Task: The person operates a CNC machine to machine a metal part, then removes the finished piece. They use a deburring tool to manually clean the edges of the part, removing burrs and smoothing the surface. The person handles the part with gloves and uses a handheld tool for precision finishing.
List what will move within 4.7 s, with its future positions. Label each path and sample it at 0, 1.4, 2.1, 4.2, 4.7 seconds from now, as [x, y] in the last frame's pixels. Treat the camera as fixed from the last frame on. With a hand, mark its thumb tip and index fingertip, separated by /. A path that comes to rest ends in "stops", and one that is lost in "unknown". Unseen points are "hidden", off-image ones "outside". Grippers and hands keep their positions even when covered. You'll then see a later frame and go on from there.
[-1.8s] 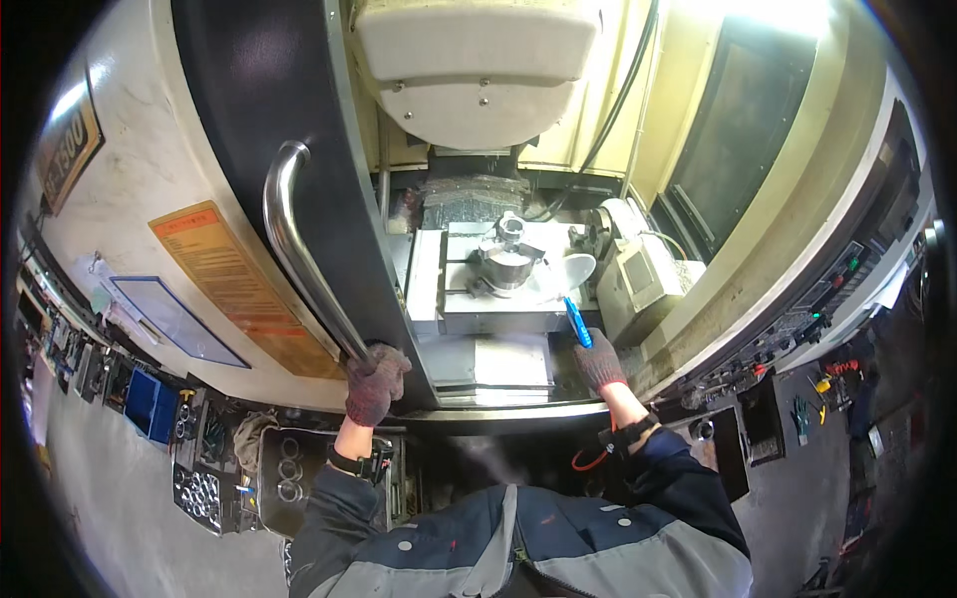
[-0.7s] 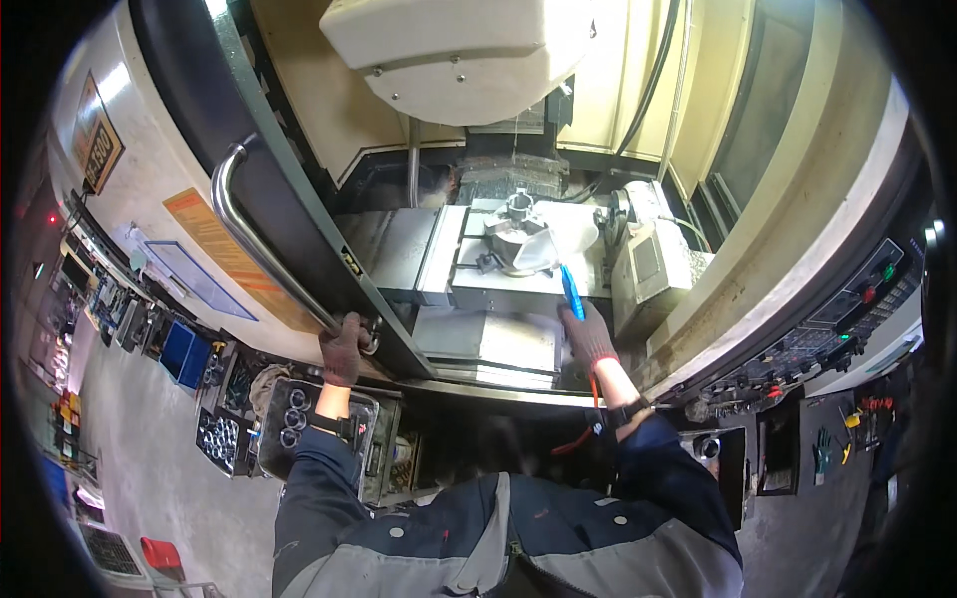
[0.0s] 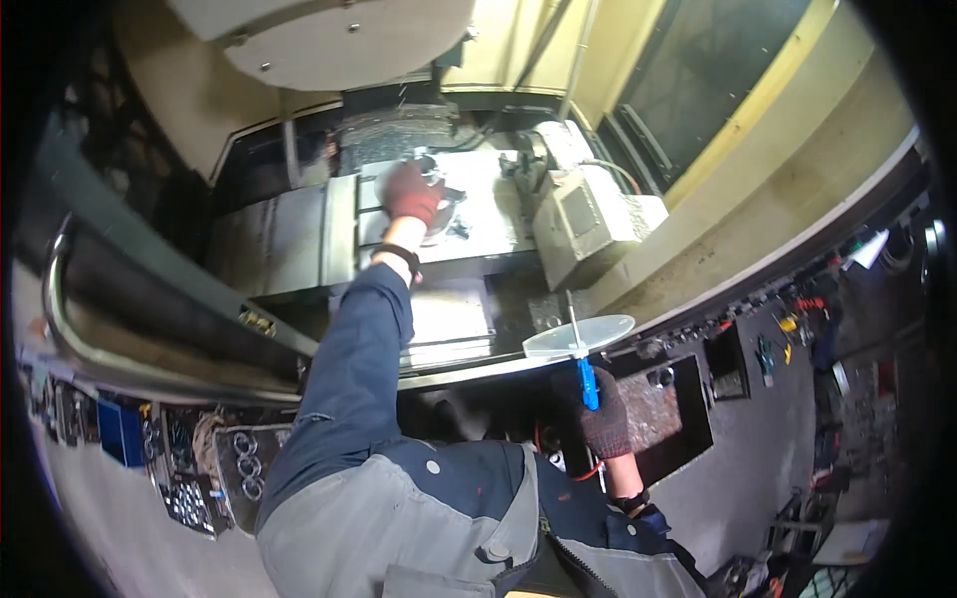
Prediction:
blue air gun with clear round shield: [586, 380] [564, 354] [525, 373] [664, 537] [650, 562]
shiny metal ring part: [423, 167] [451, 312] [278, 493] hidden hidden
left hand: [442, 182]/[408, 161] [442, 286]/[452, 286] [294, 487]/[273, 489] [630, 413]/[640, 387] [642, 382]/[648, 364]
right hand: [574, 397]/[588, 372] [557, 376]/[560, 367] [520, 395]/[524, 381] [652, 539]/[664, 527] [641, 560]/[654, 554]

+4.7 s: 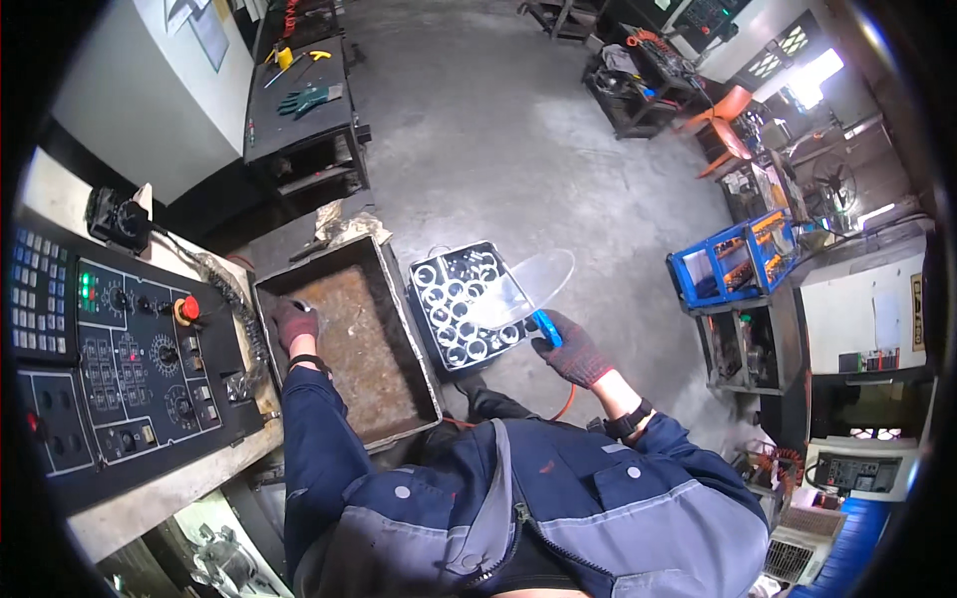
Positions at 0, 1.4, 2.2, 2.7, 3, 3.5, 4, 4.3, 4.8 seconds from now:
blue air gun with clear round shield: [543, 324] [346, 532] outside outside outside outside [375, 592] [283, 581] [224, 575]
shiny metal ring part: [296, 309] [383, 592] outside outside outside outside outside outside outside
left hand: [314, 307]/[294, 299] [360, 583]/[354, 573] outside [336, 592]/[325, 580] outside/[346, 595] outside outside/[367, 589] outside/[381, 582] [355, 597]/[356, 581]
right hand: [535, 344]/[533, 315] [362, 500]/[345, 481] [346, 597]/[327, 586] outside outside/[287, 589] [397, 569]/[387, 547] [380, 560]/[371, 546] [293, 557]/[285, 540] [233, 558]/[228, 538]

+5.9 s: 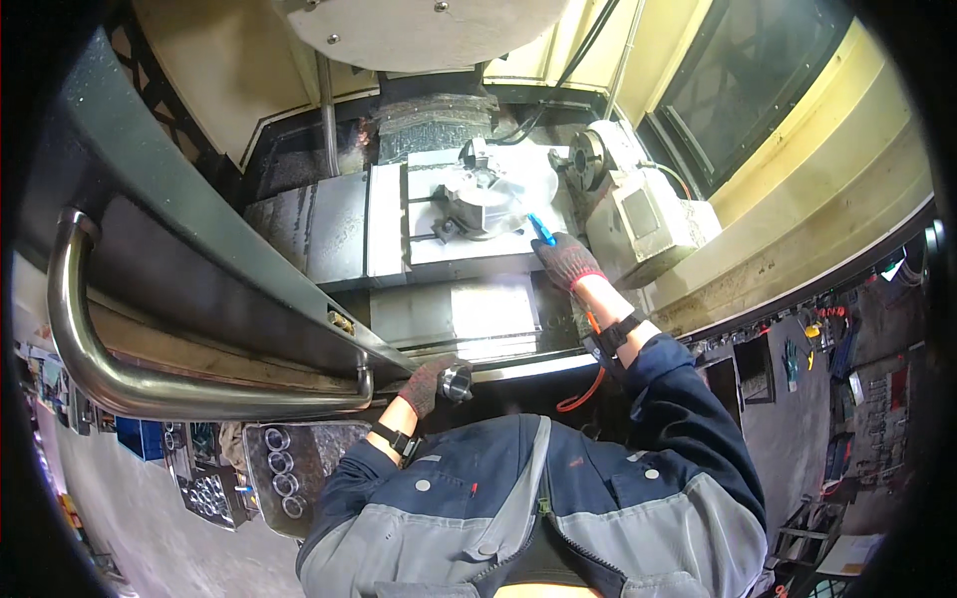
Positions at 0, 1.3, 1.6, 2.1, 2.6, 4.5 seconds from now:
blue air gun with clear round shield: [540, 229] [697, 481] [687, 493] stops
shiny metal ring part: [455, 383] [514, 353] [541, 321] [491, 146] [501, 156] [506, 156]
left hand: [449, 356]/[468, 368] [484, 322]/[506, 340] [514, 283]/[521, 294] [491, 150]/[463, 135] [495, 163]/[477, 143] [505, 152]/[482, 132]
right hand: [534, 244]/[550, 249] [670, 486]/[682, 474] [664, 490]/[685, 480] [685, 541]/[696, 538] [735, 528]/[746, 522] [719, 341]/[729, 328]

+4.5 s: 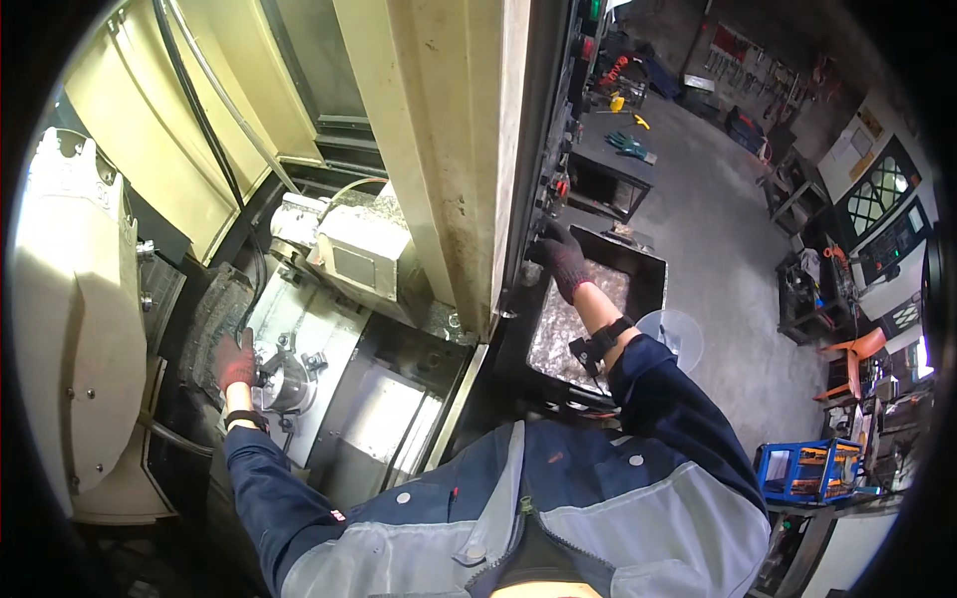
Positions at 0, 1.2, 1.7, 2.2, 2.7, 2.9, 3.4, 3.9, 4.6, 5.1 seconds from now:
dark sliding machine door with steel handle: outside outside outside [254, 485] [315, 210] [413, 250] [617, 414] [617, 414] [617, 414] hidden
shiny metal ring part: [248, 344] [237, 371] [237, 371] hidden hidden hidden hidden hidden hidden hidden
left hand: [249, 333]/[226, 336] [381, 567]/[376, 569] [333, 576]/[353, 576] [437, 399]/[440, 403] [446, 274]/[444, 268] [437, 261]/[424, 250] [510, 432]/[502, 422] [715, 377]/[702, 371] [753, 341]/[740, 342] [759, 270]/[749, 274]
right hand: [538, 243]/[537, 219] [518, 233]/[515, 214] [650, 241]/[628, 225] [720, 293]/[702, 274] [740, 446]/[734, 445] [701, 512]/[700, 516] [737, 494]/[732, 499] [738, 519]/[737, 522] [800, 408]/[798, 412] [805, 328]/[803, 332]

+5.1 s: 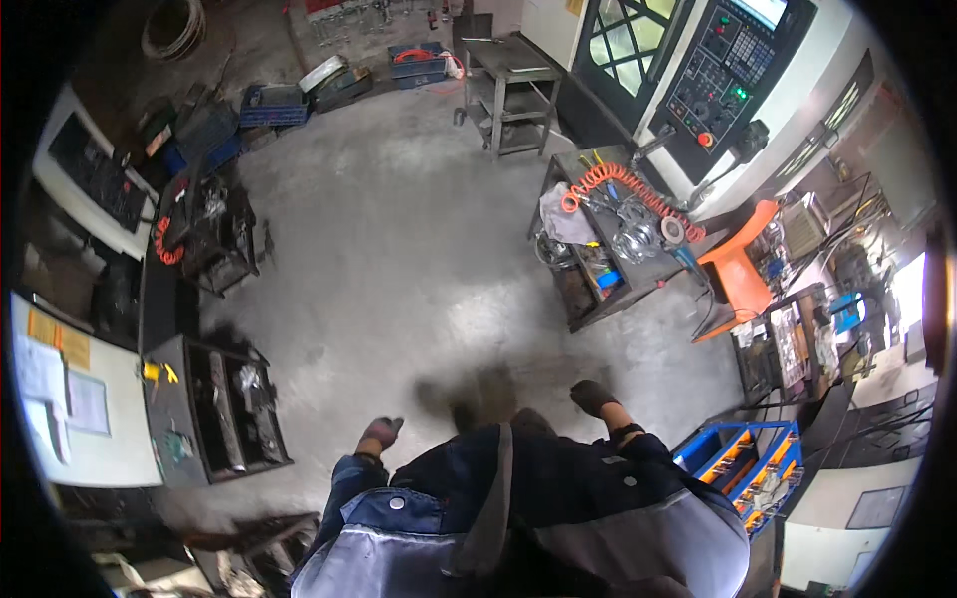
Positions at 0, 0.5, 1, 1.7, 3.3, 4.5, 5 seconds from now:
sliding machine door with lattice window: [625, 52] [625, 52] [625, 52] [636, 57] [596, 4] [609, 63] [609, 63]
left hand: [403, 420]/[395, 433] [390, 338]/[395, 326] [403, 236]/[404, 234] [445, 127]/[444, 125] [596, 29]/[594, 32] [518, 96]/[515, 97] [517, 92]/[516, 93]
right hand: [572, 400]/[574, 398] [560, 323]/[565, 325] [552, 156]/[555, 157] [680, 67]/[687, 77] [610, 204]/[607, 197] [622, 156]/[627, 158] [595, 29]/[601, 23]

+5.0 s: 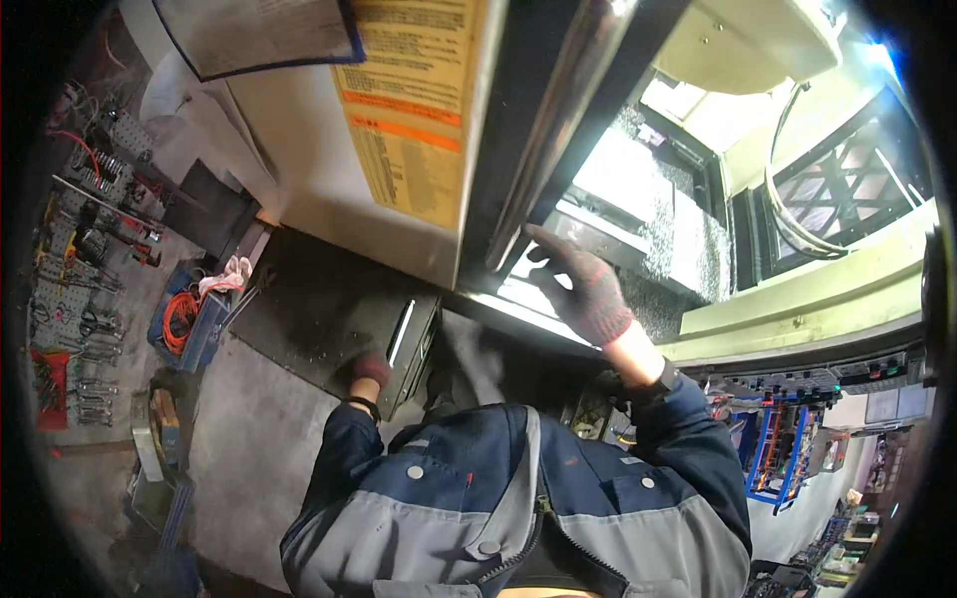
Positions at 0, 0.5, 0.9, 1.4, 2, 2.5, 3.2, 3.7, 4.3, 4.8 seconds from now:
sliding machine door with lattice window: [546, 127] [528, 89] [502, 76] stops
L-shaped hex wrench with silver handle: [401, 335] [397, 336] [431, 335] [601, 342] [582, 288] [610, 232] [556, 211] [553, 205] [558, 193] [549, 195]
left hand: [385, 358]/[378, 350] [391, 369]/[377, 360] [407, 368]/[398, 358] [555, 337]/[547, 328] [549, 311]/[543, 277] [500, 327]/[498, 315] [412, 391]/[404, 392] [458, 365]/[451, 364] [550, 213]/[547, 208] [548, 251]/[543, 246]
right hand: [539, 282]/[535, 239] [480, 253]/[477, 228] [531, 304]/[521, 281] [571, 361]/[575, 355] [574, 304]/[582, 305] [594, 252]/[592, 261] [556, 221]/[536, 225] [553, 217]/[531, 224] [560, 213]/[553, 222] [493, 192]/[496, 196]

